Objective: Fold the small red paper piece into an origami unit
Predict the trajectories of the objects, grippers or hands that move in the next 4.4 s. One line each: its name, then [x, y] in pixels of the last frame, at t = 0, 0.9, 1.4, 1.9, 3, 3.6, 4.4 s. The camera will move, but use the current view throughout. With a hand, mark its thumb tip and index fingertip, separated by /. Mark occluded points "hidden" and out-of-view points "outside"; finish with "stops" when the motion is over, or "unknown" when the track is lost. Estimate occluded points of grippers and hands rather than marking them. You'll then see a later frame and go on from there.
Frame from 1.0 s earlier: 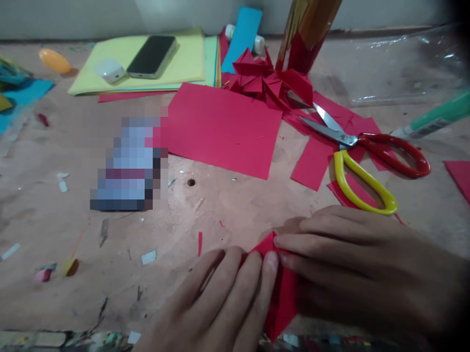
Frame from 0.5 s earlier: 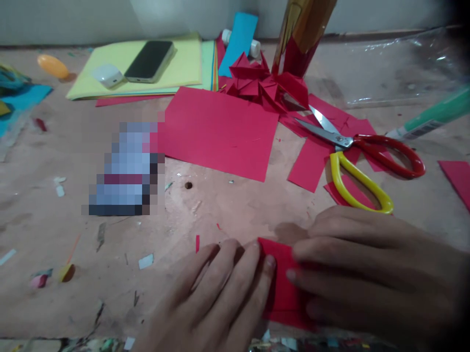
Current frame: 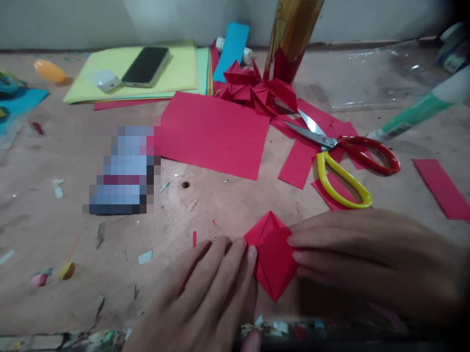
small red folded paper piece: [272, 254] [276, 248] [267, 231] [264, 241] [215, 189] [230, 196] [224, 199]
left hand: [247, 311]/[253, 260] [257, 282]/[248, 258] [246, 236]/[235, 234] [242, 259]/[256, 240] [212, 192]/[234, 203] [224, 198]/[231, 216] [220, 209]/[237, 226]

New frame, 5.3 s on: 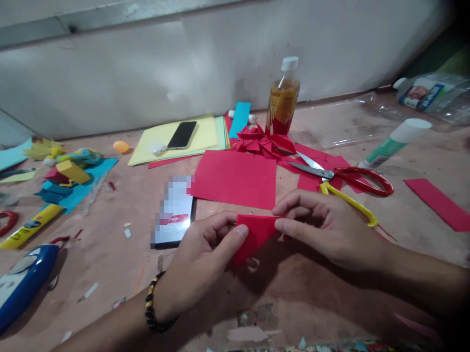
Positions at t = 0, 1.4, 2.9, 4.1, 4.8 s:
small red folded paper piece: [254, 235] [254, 221] [238, 220] [260, 244] [266, 223]
left hand: [251, 222]/[256, 238] [257, 220]/[259, 230] [253, 225]/[255, 240] [272, 246]/[270, 269] [279, 254]/[266, 290]
right hand: [271, 228]/[273, 224] [269, 221]/[281, 232] [268, 234]/[280, 257] [267, 242]/[281, 256] [278, 210]/[292, 235]

